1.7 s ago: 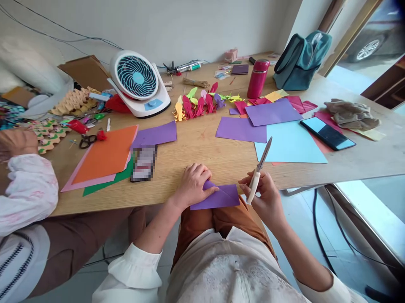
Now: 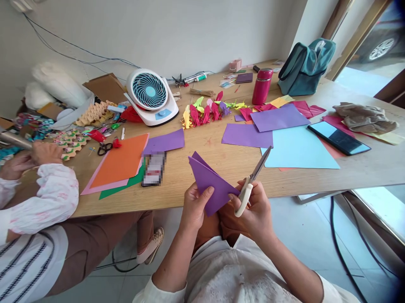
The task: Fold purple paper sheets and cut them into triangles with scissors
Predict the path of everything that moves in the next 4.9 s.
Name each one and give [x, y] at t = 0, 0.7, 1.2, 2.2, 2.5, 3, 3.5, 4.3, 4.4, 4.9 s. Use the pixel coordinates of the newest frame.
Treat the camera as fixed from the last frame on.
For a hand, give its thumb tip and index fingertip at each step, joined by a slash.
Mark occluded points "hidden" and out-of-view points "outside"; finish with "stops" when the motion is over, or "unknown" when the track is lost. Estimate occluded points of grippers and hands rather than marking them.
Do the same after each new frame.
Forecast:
white-handled scissors: [251, 180] [242, 229] [240, 221] [241, 220] [240, 220] [236, 220] [235, 220] [233, 218] stops
folded purple paper triangle: [211, 184] [204, 185] [206, 185] [204, 184] [203, 182] [203, 184] stops
left hand: [214, 186]/[211, 182] [202, 176]/[207, 174] [208, 183]/[209, 181] [209, 182]/[208, 178] [208, 182]/[208, 178] [208, 183]/[207, 180] [206, 184]/[206, 178] [206, 185]/[205, 182] stops
right hand: [229, 194]/[238, 187] [257, 247]/[240, 255] [253, 238]/[238, 246] [251, 234]/[240, 240] [246, 231]/[239, 242] [242, 235]/[236, 242] [242, 234]/[235, 243] [238, 232]/[236, 241] stops

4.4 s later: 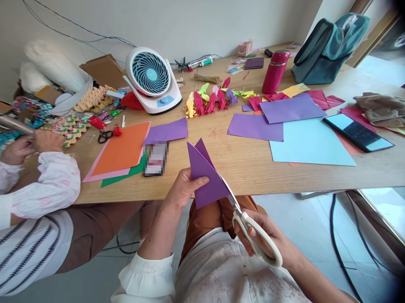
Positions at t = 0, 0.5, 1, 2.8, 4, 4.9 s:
white-handled scissors: [239, 214] [238, 213] [237, 212] [332, 106] [209, 143] [316, 133]
folded purple paper triangle: [206, 177] [207, 178] [208, 180] [209, 161] [215, 134] [199, 139]
left hand: [211, 178]/[210, 173] [211, 181]/[212, 175] [212, 183]/[213, 177] [217, 156]/[211, 149] [213, 146]/[216, 139] [238, 129]/[245, 131]
right hand: [245, 229]/[242, 237] [244, 229]/[241, 237] [244, 227]/[241, 235] [323, 119]/[333, 119] [229, 156]/[231, 158] [313, 138]/[319, 141]

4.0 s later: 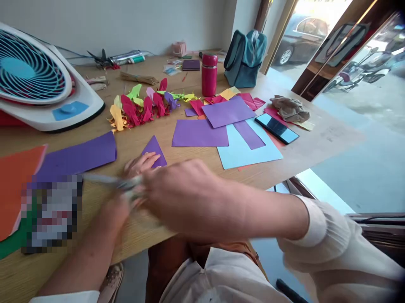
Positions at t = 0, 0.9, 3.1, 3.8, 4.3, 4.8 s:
white-handled scissors: [125, 184] [253, 135] [244, 153] stops
folded purple paper triangle: [153, 153] [138, 165] stops
purple paper strip: [249, 134] [249, 134] [260, 94] [248, 107] stops
purple paper sheet: [199, 134] [200, 129] [180, 136] [166, 178] [158, 208] [187, 205]
left hand: [156, 166]/[159, 156] [183, 140]/[192, 141] [152, 151]/[166, 142] [133, 158]/[147, 153] [143, 177]/[142, 179] [140, 215]/[166, 200]
right hand: [166, 190]/[169, 192] [252, 140]/[256, 141] [258, 98]/[259, 97] [196, 188]/[185, 154] [209, 185]/[185, 184] [208, 198]/[192, 190]

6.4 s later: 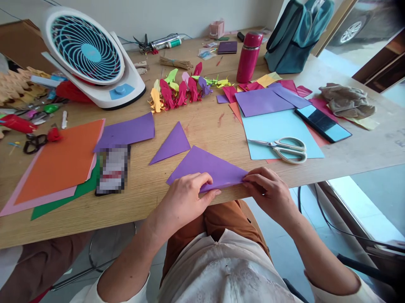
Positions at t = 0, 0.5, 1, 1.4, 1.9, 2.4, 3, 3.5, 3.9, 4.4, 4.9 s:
purple paper sheet: [208, 171] [213, 164] [208, 162] [207, 160] [206, 161] [209, 160] [215, 160] [220, 153] [192, 158] [194, 172] [196, 172]
left hand: [214, 190]/[213, 188] [216, 163]/[203, 168] [209, 160]/[207, 162] [207, 157]/[204, 161] [208, 155]/[204, 158] [208, 156]/[204, 158] [220, 153]/[227, 149] [236, 162]/[234, 156] [213, 141]/[202, 145] [208, 149]/[205, 152] [210, 148]/[206, 152]
right hand: [248, 182]/[242, 183] [245, 173]/[248, 179] [241, 170]/[249, 177] [241, 168]/[250, 178] [241, 168]/[247, 174] [242, 174]/[237, 163] [242, 171]/[246, 172] [242, 160]/[243, 159] [219, 132]/[215, 119] [209, 134]/[208, 139] [213, 131]/[206, 139]

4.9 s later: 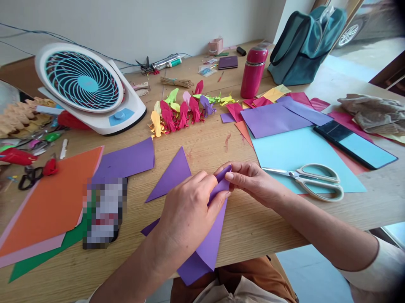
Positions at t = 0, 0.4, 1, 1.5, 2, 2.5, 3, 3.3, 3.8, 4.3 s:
purple paper sheet: [206, 233] [206, 233] [209, 236] [212, 237] [213, 238] [213, 239] [211, 240] [209, 222] [207, 205] [205, 201]
left hand: [220, 190]/[216, 197] [219, 191]/[214, 201] [220, 189]/[214, 205] [217, 193]/[214, 210] [219, 193]/[216, 211] [219, 195]/[215, 212] [217, 194]/[214, 210] [210, 191]/[204, 205] [192, 189]/[192, 197] [190, 187]/[187, 195]
right hand: [224, 175]/[215, 180] [225, 172]/[217, 180] [227, 172]/[222, 180] [229, 174]/[228, 176] [229, 174]/[229, 178] [229, 174]/[231, 179] [229, 171]/[231, 178] [235, 162]/[236, 170] [239, 153]/[243, 159] [239, 153]/[244, 160]

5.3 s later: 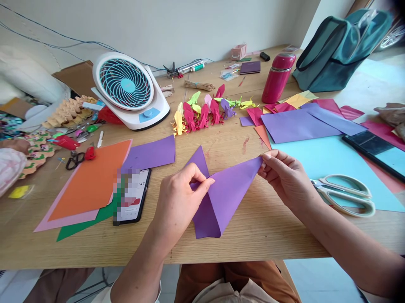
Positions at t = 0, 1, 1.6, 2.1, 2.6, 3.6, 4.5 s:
purple paper sheet: [223, 195] [223, 222] [230, 239] [231, 241] [236, 231] [227, 238] [229, 240]
left hand: [209, 180]/[204, 187] [213, 198]/[213, 204] [233, 211]/[234, 210] [236, 217]/[246, 225] [238, 233]/[266, 224] [281, 285]/[263, 225] [288, 286]/[278, 226]
right hand: [262, 154]/[265, 161] [276, 190]/[276, 195] [297, 229]/[284, 231] [296, 228]/[281, 227] [298, 244]/[279, 232] [297, 246]/[280, 228] [299, 251]/[286, 233]

